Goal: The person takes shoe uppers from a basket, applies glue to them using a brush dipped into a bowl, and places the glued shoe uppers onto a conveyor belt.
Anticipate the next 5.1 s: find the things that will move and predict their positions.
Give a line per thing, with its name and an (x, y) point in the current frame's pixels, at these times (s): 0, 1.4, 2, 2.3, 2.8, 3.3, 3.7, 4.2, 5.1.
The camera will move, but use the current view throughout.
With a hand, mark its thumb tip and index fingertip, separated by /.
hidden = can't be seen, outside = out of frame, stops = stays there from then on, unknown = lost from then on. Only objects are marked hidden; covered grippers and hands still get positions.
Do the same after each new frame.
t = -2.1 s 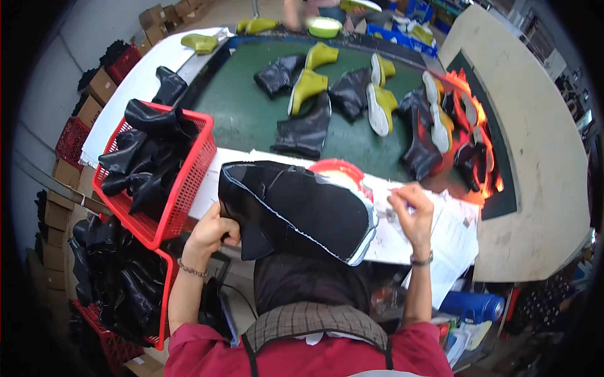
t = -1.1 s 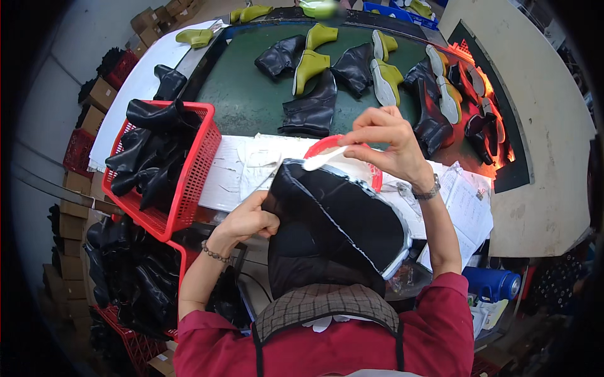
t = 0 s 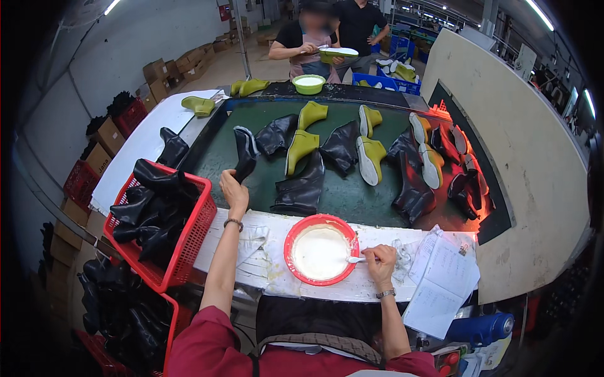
white glue brush: (361, 259) (366, 260) (362, 261) (362, 262) (364, 262) (364, 258) (365, 258) (367, 258) (375, 255)
black leather shoe upper: (245, 154) (251, 178) stops
left hand: (238, 183)/(231, 172) (226, 174)/(222, 179) (226, 171)/(221, 180) (225, 171)/(220, 180) (227, 171)/(222, 180) (225, 166)/(222, 174) (225, 167)/(221, 178) (224, 165)/(219, 172) (50, 222)/(48, 184)
right hand: (365, 252)/(366, 254) (380, 244)/(376, 253) (376, 245)/(371, 256) (375, 245)/(370, 257) (377, 245)/(373, 258) (380, 242)/(376, 253) stops

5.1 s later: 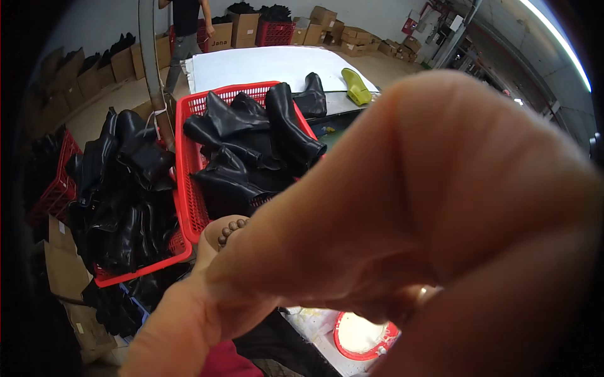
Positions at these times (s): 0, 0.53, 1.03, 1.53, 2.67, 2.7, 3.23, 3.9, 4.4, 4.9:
white glue brush: (381, 352) (386, 354) (387, 356) (386, 356) (389, 358) (389, 358) (389, 356) (382, 354) (401, 351) (377, 344)
black leather shoe upper: (292, 127) (292, 127) (292, 127) (292, 127) (292, 127) (292, 127) (292, 127) (306, 138) (372, 221) (315, 269)
left hand: (66, 41)/outside (97, 223)/outside (308, 344)/(402, 117) (416, 330)/(476, 219) (483, 223)/(502, 176) (485, 211)/(502, 168) (467, 328)/(475, 320) (319, 141)/(290, 105) (350, 196)/(362, 138) (328, 273)/(339, 232)
right hand: (398, 351)/(388, 349) (399, 352)/(389, 352) (401, 350)/(391, 350) (401, 349)/(391, 349) (402, 353)/(393, 352) (402, 354)/(393, 353) (409, 353)/(394, 356) (402, 354)/(390, 356) (409, 352)/(400, 352) (383, 350)/(385, 346)

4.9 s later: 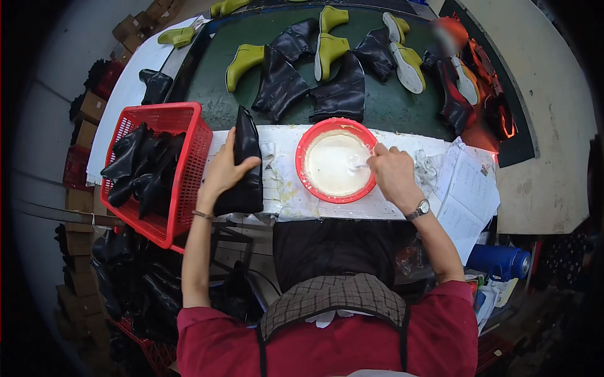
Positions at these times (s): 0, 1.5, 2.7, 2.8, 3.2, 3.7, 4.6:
white glue brush: (363, 165) (356, 155) (326, 178) (340, 163) (341, 164) (337, 182) (341, 148)
black leather shoe upper: (241, 168) (257, 159) (279, 155) (285, 160) (286, 136) (289, 118) (276, 183)
left hand: (257, 159)/(234, 128) (249, 139)/(243, 128) (265, 201)/(255, 172) (272, 208)/(258, 183) (275, 185)/(252, 159) (281, 162)/(262, 139) (228, 214)/(234, 188)
right hand: (376, 165)/(375, 160) (367, 161)/(365, 153) (344, 181)/(344, 175) (353, 169)/(354, 164) (357, 170)/(359, 158) (358, 188)/(357, 175) (363, 155)/(361, 144)

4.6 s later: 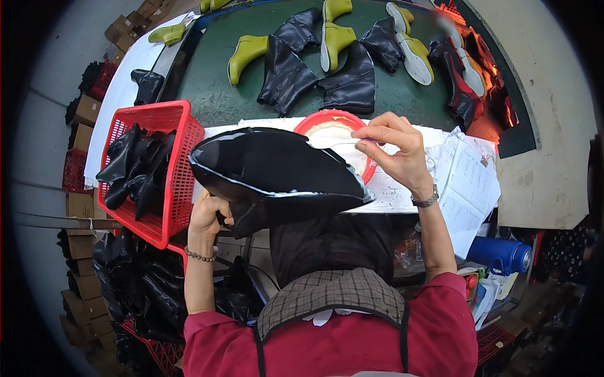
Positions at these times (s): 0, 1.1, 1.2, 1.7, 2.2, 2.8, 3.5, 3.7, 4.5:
white glue brush: (340, 141) (296, 149) (298, 148) (402, 123) (403, 134) (402, 129) (391, 126) (391, 130) (405, 125)
black leather shoe upper: (274, 177) (325, 216) (324, 215) (227, 69) (223, 47) (228, 44) stops
black leather shoe upper: (121, 156) (121, 156) (121, 156) (121, 156) (121, 156) (121, 156) (115, 143) (106, 127) (142, 126)
left hand: (225, 210)/(231, 184) (269, 233)/(288, 204) (267, 233)/(286, 203) (232, 110)/(228, 109) (219, 69)/(214, 64) (188, 149)/(191, 133) (111, 152)/(108, 149) (95, 149)/(93, 142) (96, 155)/(93, 144)
right hand: (363, 147)/(360, 137) (322, 143)/(319, 133) (324, 143)/(320, 132) (402, 138)/(395, 136) (400, 149)/(396, 145) (404, 140)/(397, 137) (392, 142)/(390, 141) (389, 144)/(389, 141) (406, 136)/(399, 132)

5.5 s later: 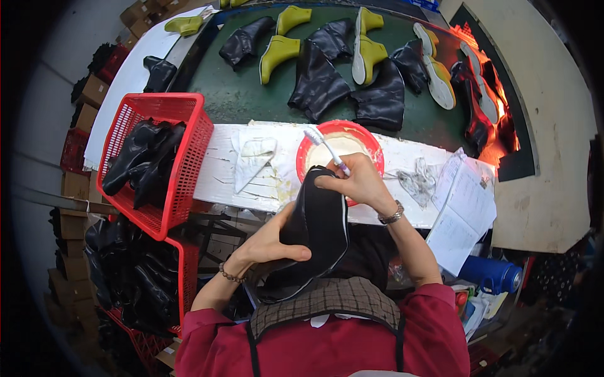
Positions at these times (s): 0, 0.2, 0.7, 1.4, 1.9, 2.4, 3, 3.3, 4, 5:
white glue brush: (329, 151) (363, 148) (352, 170) (364, 157) (376, 158) (365, 157) (370, 134) (353, 161) (327, 195) (336, 149)
black leather shoe upper: (311, 234) (290, 224) (287, 227) (255, 158) (268, 149) (264, 137) (305, 163) (302, 149) (305, 128) (280, 183)
left hand: (306, 253)/(309, 202) (285, 221)/(287, 213) (291, 211)/(287, 211) (247, 144)/(241, 139) (261, 196)/(252, 144) (240, 184)/(238, 152) (277, 207)/(256, 174) (276, 189)/(256, 158) (274, 167)/(256, 140) (223, 197)/(237, 168)
right hand: (321, 181)/(333, 176) (363, 165)/(369, 157) (369, 169)/(368, 160) (371, 163)/(371, 158) (385, 167)/(388, 162) (373, 166)/(375, 160) (383, 146)/(386, 138) (368, 169)/(370, 158) (347, 200)/(348, 189) (358, 156)/(357, 145)

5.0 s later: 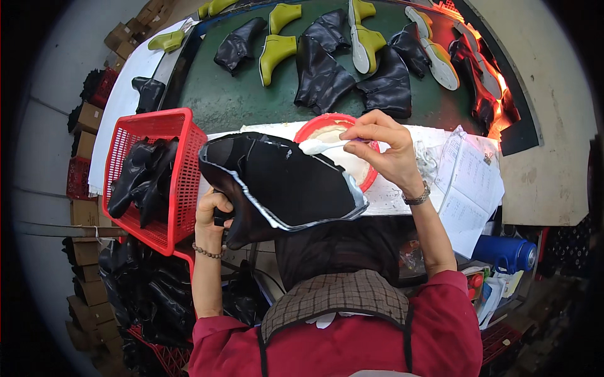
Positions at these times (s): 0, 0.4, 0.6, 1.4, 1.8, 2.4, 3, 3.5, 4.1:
white glue brush: (328, 144) (354, 158) (358, 163) (358, 158) (333, 144) (320, 143) (373, 116) (408, 131) (403, 132)
black leather shoe upper: (278, 186) (255, 181) (266, 185) (280, 190) (289, 194) (323, 213) (277, 168) (230, 81) (243, 98)
left hand: (224, 207)/(234, 176) (208, 205)/(213, 178) (216, 208)/(225, 179) (224, 213)/(238, 177) (233, 218)/(248, 179) (265, 222)/(286, 189) (237, 205)/(244, 172) (234, 111)/(223, 104) (137, 171)/(116, 188)
right hand: (352, 149)/(350, 137) (368, 163)/(367, 157) (368, 156)/(371, 156) (364, 163)/(365, 154) (354, 148)/(353, 138) (343, 143)/(341, 133) (384, 126)/(380, 120) (405, 142)/(401, 142) (406, 145)/(398, 147)

